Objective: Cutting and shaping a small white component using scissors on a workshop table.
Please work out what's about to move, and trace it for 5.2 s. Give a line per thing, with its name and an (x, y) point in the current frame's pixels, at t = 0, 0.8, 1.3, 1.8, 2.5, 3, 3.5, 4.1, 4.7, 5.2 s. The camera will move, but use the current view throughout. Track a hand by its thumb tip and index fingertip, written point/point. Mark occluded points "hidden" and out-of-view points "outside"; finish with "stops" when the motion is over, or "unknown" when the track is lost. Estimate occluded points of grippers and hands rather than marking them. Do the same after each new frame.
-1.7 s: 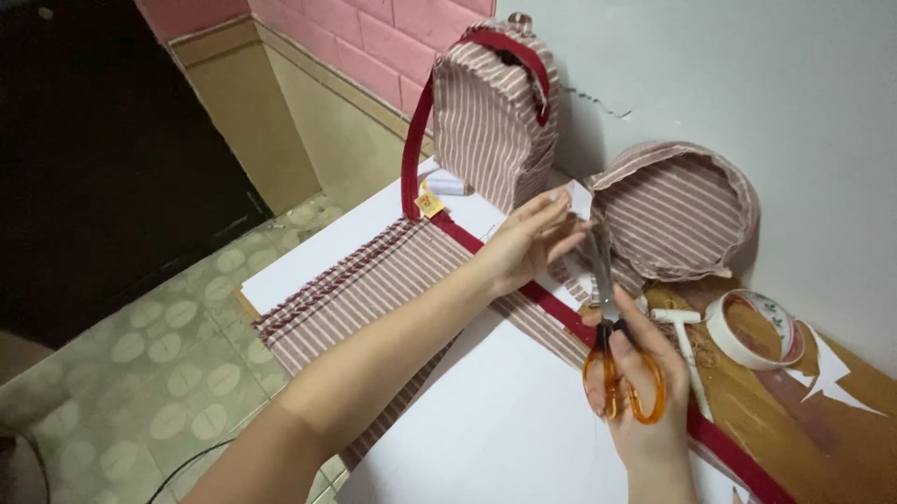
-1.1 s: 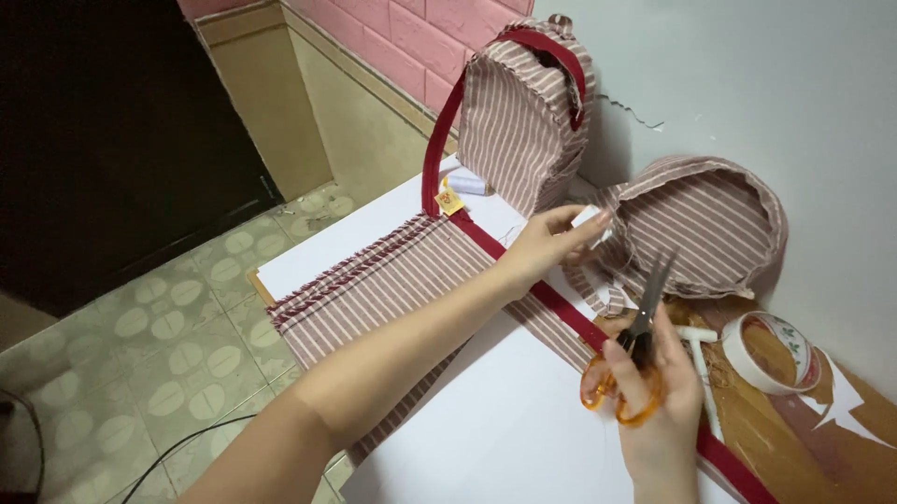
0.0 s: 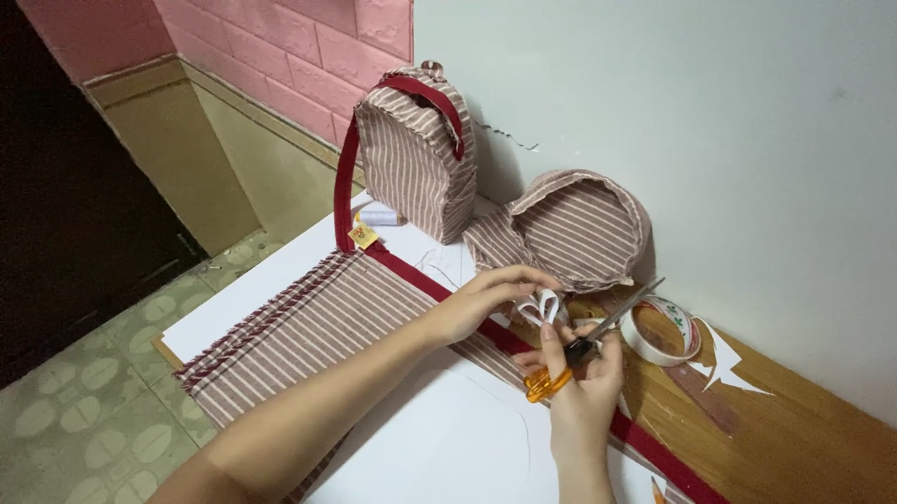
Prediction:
orange-handled scissors: (583, 346) (617, 351) (637, 353) (645, 349) (645, 340) (629, 343) (564, 342) (552, 343) (580, 337) (589, 319)
small white looped bow: (541, 308) (560, 308) (577, 310) (563, 305) (552, 301) (533, 261) (505, 233) (507, 237) (482, 211) (502, 229)
left hand: (531, 285)/(561, 286) (540, 298)/(558, 279) (545, 308)/(561, 284) (554, 312)/(571, 296) (557, 319)/(565, 301) (522, 272)/(530, 275) (492, 233)/(504, 249) (499, 238)/(496, 253) (475, 214)/(488, 217) (497, 231)/(506, 233)
right hand: (546, 329)/(571, 327) (564, 326)/(592, 330) (579, 327)/(603, 326) (567, 327)/(596, 332) (553, 329)/(583, 329) (558, 329)/(563, 312) (522, 342)/(494, 338) (512, 344)/(487, 337) (519, 343)/(569, 310) (538, 350)/(575, 312)

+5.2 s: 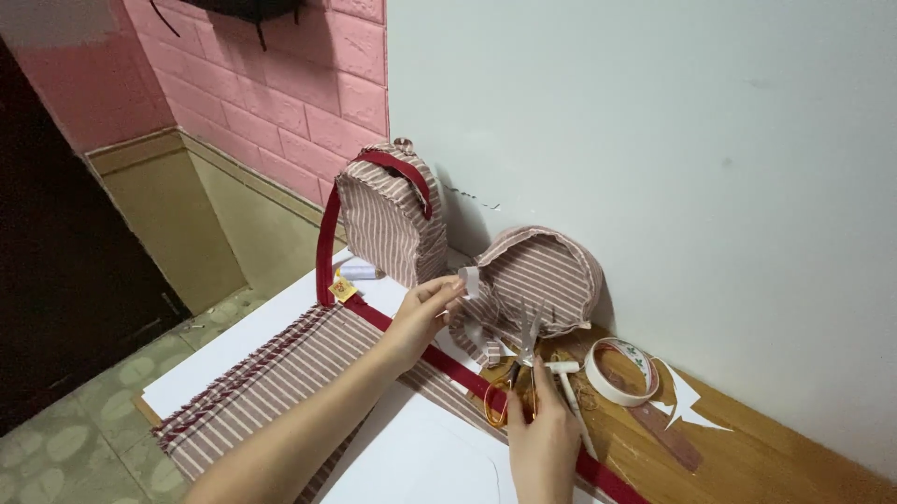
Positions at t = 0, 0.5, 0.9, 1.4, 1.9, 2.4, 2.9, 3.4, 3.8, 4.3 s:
orange-handled scissors: (524, 360) (524, 364) (505, 369) (497, 373) (505, 355) (522, 371) (535, 351) (512, 310) stops
small white looped bow: (468, 283) (477, 290) (479, 291) (484, 302) (499, 280) (518, 289) (508, 338) (508, 339) (519, 349) (527, 347)
left hand: (463, 285)/(472, 286) (468, 294)/(481, 287) (469, 295)/(479, 290) (477, 303)/(486, 296) (500, 282)/(507, 278) (523, 299)/(529, 289) (513, 341)/(521, 331) (513, 342)/(521, 329) (516, 358)/(529, 335) (523, 366)/(530, 337)
right hand: (508, 396)/(540, 358) (530, 408)/(536, 375) (520, 407)/(527, 381) (526, 411)/(525, 391) (538, 398)/(539, 364) (534, 412)/(545, 372) (513, 395)/(533, 384) (524, 379)/(538, 367) (524, 371)/(547, 345) (535, 370)/(556, 342)

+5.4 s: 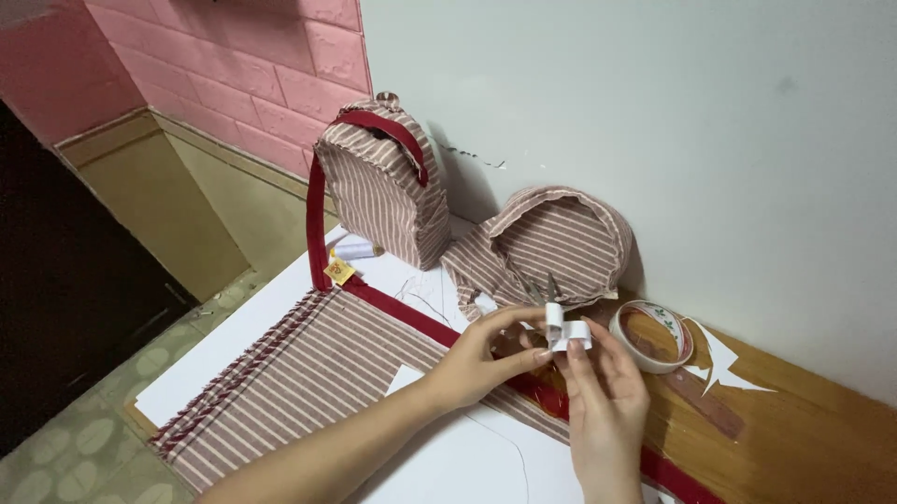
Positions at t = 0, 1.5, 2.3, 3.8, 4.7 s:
small white looped bow: (565, 330) (550, 314) (551, 333) (538, 334) (536, 337)
left hand: (546, 356)/(555, 313) (531, 330)/(545, 315) (527, 345)/(538, 313) (516, 325)/(526, 327) (519, 335)/(533, 307)
right hand: (575, 350)/(584, 324) (555, 350)/(569, 326) (584, 344)/(574, 318) (518, 363)/(560, 316) (522, 362)/(544, 328)

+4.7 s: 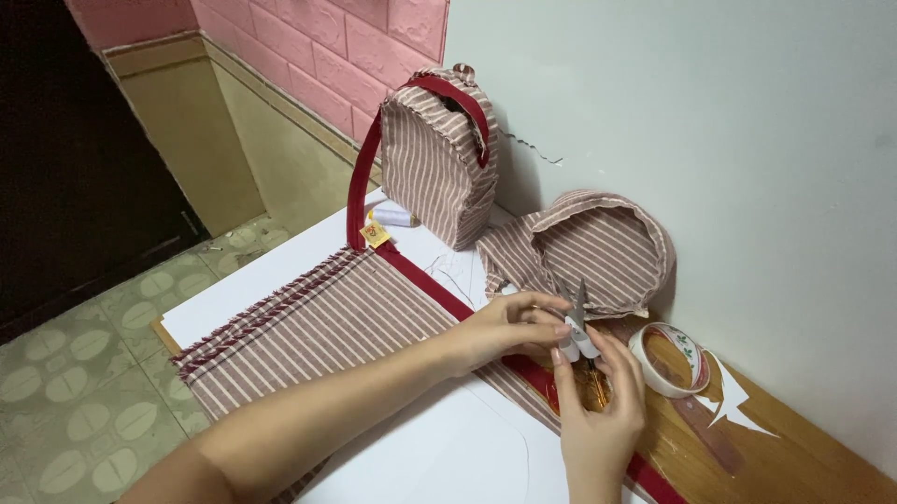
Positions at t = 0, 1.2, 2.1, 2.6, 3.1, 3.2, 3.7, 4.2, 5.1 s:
left hand: (564, 333)/(576, 310) (559, 337)/(568, 293) (563, 347)/(573, 301) (563, 347)/(574, 303) (564, 344)/(574, 302) (565, 344)/(577, 301) (568, 354)/(584, 314) (568, 327)/(584, 310) (566, 327)/(581, 308)
right hand: (558, 360)/(589, 332) (577, 359)/(596, 330) (575, 354)/(590, 332) (579, 355)/(593, 332) (572, 351)/(590, 330) (574, 353)/(592, 338) (579, 356)/(578, 333) (586, 352)/(580, 335) (600, 351)/(617, 322)

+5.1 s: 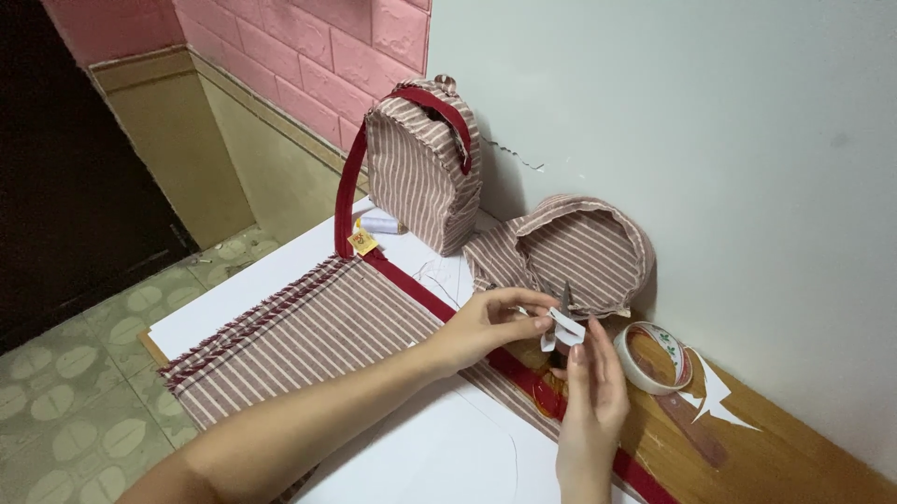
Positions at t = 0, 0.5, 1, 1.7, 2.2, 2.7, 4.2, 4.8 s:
small white looped bow: (562, 330) (561, 330) (558, 326) (545, 334) (542, 330) (550, 332) (567, 328) (558, 328)
left hand: (545, 325)/(560, 307) (546, 342)/(561, 308) (546, 340)/(558, 304) (542, 354)/(564, 310) (538, 350)/(565, 308) (541, 349)/(567, 313) (552, 328)/(564, 317) (549, 319)/(567, 310)
right hand: (578, 348)/(596, 319) (568, 354)/(581, 330) (558, 351)/(568, 332) (553, 354)/(569, 332) (540, 360)/(566, 325) (546, 360)/(571, 330) (567, 354)/(563, 338) (549, 350)/(555, 338)

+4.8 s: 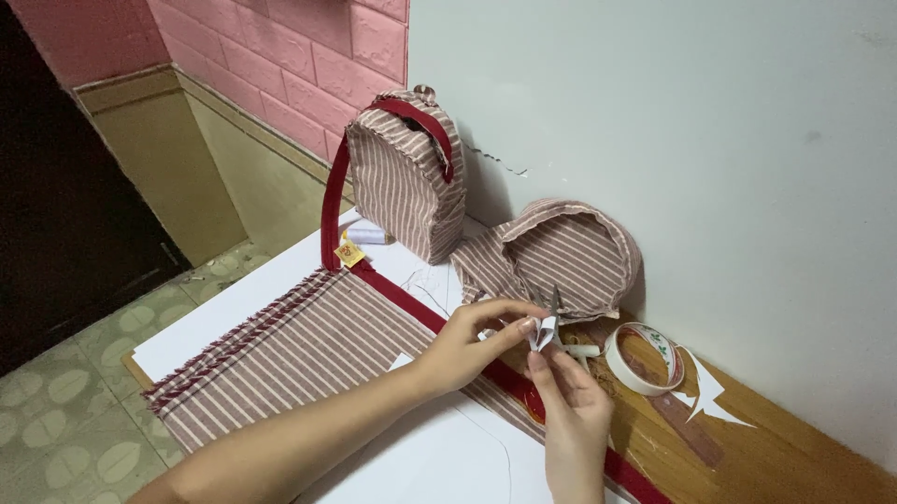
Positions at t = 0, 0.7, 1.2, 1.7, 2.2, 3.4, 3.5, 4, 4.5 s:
orange-handled scissors: (554, 336) (554, 336) (554, 336) (554, 336) (537, 336) (570, 384) (571, 390) (638, 278) (606, 255)
small white looped bow: (541, 333) (533, 325) (554, 332) (539, 313) (493, 261) (502, 261) stops
left hand: (531, 324)/(549, 315) (535, 333)/(542, 305) (538, 344)/(539, 293) (535, 335)/(540, 333) (494, 280)/(495, 274) (495, 275)/(516, 284) (494, 277)/(515, 289) (494, 273)/(512, 285) (499, 273)/(506, 283)
right hand: (533, 356)/(540, 342) (527, 361)/(537, 341) (554, 358)/(555, 335) (545, 362)/(555, 349) (532, 395)/(571, 358) (607, 442)/(596, 402) (597, 455)/(596, 406) (627, 322)/(652, 314) (621, 289)/(628, 274)

